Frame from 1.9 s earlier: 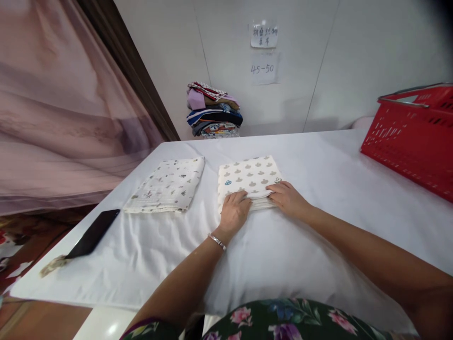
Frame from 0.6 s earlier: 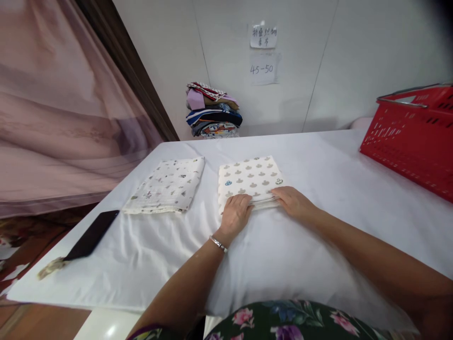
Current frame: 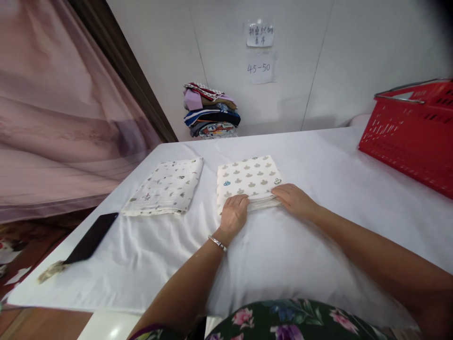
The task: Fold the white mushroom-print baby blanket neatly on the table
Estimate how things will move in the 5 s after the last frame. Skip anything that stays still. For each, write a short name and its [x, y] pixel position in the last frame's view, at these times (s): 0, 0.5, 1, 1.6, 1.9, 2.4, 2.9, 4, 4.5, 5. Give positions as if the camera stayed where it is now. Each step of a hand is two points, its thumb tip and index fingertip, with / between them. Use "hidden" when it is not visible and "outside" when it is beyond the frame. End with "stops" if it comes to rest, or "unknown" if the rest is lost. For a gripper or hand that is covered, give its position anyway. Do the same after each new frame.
left hand: [245, 203]/[250, 204] [252, 206]/[252, 205] [251, 204]/[252, 206] [252, 201]/[254, 205] [253, 205]/[255, 206] [253, 206]/[255, 206] [253, 205]/[255, 206] [253, 207]/[253, 200] [252, 206]/[252, 206] [254, 204]/[251, 191]

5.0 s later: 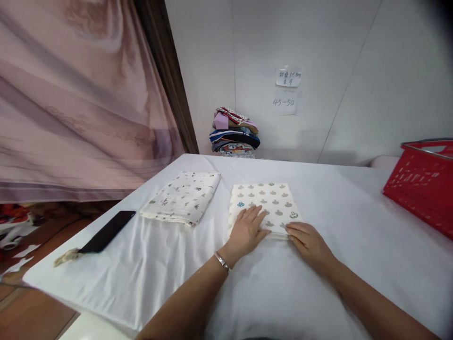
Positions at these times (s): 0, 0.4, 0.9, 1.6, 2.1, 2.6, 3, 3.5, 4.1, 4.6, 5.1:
white mushroom-print baby blanket: [264, 208] [264, 208] [262, 207] [264, 208] [267, 210] [265, 209] [261, 210] [266, 217] [264, 217] [263, 218] [269, 218]
left hand: [267, 232]/[266, 217] [271, 242]/[270, 223] [269, 233]/[267, 218] [256, 219]/[252, 205] [249, 212]/[239, 202] [243, 202]/[234, 189] [240, 201]/[230, 195] [241, 198]/[232, 186] [266, 253]/[264, 235] [273, 276]/[275, 256] [244, 226]/[237, 220]
right hand: [293, 236]/[284, 232] [253, 216]/[252, 203] [267, 207]/[272, 197] [268, 195]/[273, 185] [277, 198]/[277, 192] [285, 209]/[288, 200] [285, 202]/[287, 192] [294, 217]/[292, 212] [273, 224]/[268, 213] [268, 225]/[262, 214] [297, 219]/[297, 209]

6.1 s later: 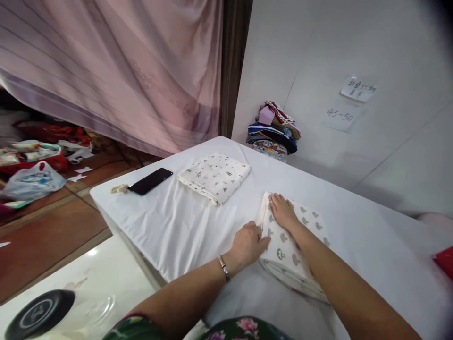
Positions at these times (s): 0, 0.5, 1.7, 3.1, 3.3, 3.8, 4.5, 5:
left hand: [267, 238]/[260, 244] [267, 238]/[259, 243] [260, 240]/[253, 247] [272, 223]/[267, 212] [270, 218]/[260, 208] [272, 220]/[259, 207] [272, 212]/[260, 199] [281, 258]/[285, 248]
right hand: [273, 203]/[271, 195] [272, 203]/[269, 197] [260, 220]/[261, 209] [331, 251]/[330, 241] [325, 241]/[325, 237] [321, 242]/[315, 247] [319, 243]/[318, 242] [325, 285]/[318, 274]

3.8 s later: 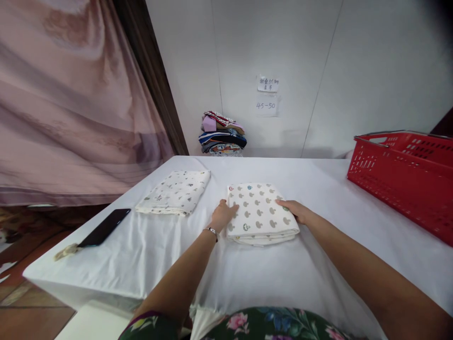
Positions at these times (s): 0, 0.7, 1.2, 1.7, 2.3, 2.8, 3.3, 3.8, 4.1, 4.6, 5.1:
left hand: [237, 206]/[226, 201] [235, 199]/[224, 194] [249, 229]/[251, 220] [249, 229]/[253, 223] [246, 225]/[255, 222] [244, 227]/[252, 223] [247, 234]/[252, 227] [250, 234]/[253, 225] [251, 233]/[252, 225] [243, 229]/[251, 224] [235, 227]/[240, 228]
right hand: [275, 203]/[274, 208] [275, 204]/[276, 205] [280, 229]/[275, 225] [277, 230]/[272, 230] [276, 228]/[271, 229] [274, 233]/[270, 230] [275, 233]/[271, 233] [275, 234]/[272, 235] [272, 240]/[270, 235] [277, 233]/[270, 232] [272, 235]/[266, 232]

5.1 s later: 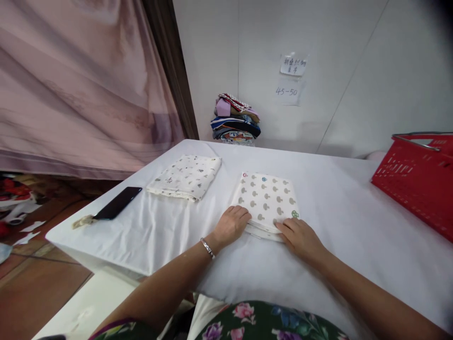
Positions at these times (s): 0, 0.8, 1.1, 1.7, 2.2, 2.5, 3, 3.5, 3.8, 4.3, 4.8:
white mushroom-print baby blanket: [265, 202] [265, 203] [264, 204] [264, 203] [265, 203] [265, 203] [266, 203] [270, 206] [273, 202] [274, 200] [276, 197]
left hand: [245, 219]/[249, 220] [254, 228]/[258, 216] [270, 245]/[271, 220] [237, 228]/[241, 222] [227, 220]/[234, 213] [222, 220]/[228, 216] [250, 212]/[249, 200] [245, 208]/[243, 198] [252, 217]/[249, 203] [263, 223]/[261, 220] [265, 234]/[264, 235]
right hand: [283, 232]/[277, 228] [288, 235]/[275, 229] [290, 239]/[277, 232] [262, 245]/[259, 222] [263, 243]/[258, 221] [264, 243]/[257, 222] [267, 248]/[258, 229] [295, 206]/[302, 199] [294, 198]/[302, 185] [273, 187]/[269, 177] [241, 192]/[240, 183]

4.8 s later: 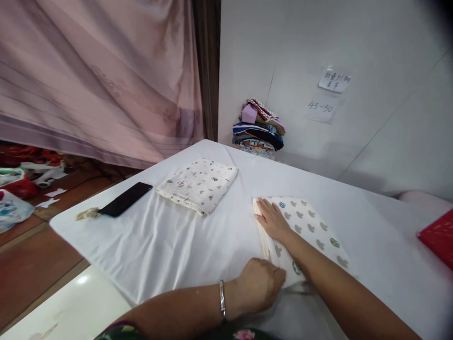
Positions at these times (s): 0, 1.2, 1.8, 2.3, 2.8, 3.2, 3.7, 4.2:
white mushroom-print baby blanket: [299, 235] [293, 237] [295, 238] [296, 240] [299, 239] [302, 242] [309, 242] [315, 248]
left hand: [280, 284]/[279, 284] [290, 304]/[296, 266] [291, 301]/[297, 268] [288, 281]/[294, 274] [277, 251]/[269, 248] [272, 240]/[261, 229] [294, 255]/[274, 234] [280, 236]/[277, 240]
right hand: [257, 216]/[255, 202] [283, 207]/[283, 198] [308, 222]/[309, 211] [324, 238]/[329, 227] [320, 237]/[326, 226] [321, 243]/[328, 232] [329, 234]/[337, 220] [290, 246]/[289, 245]

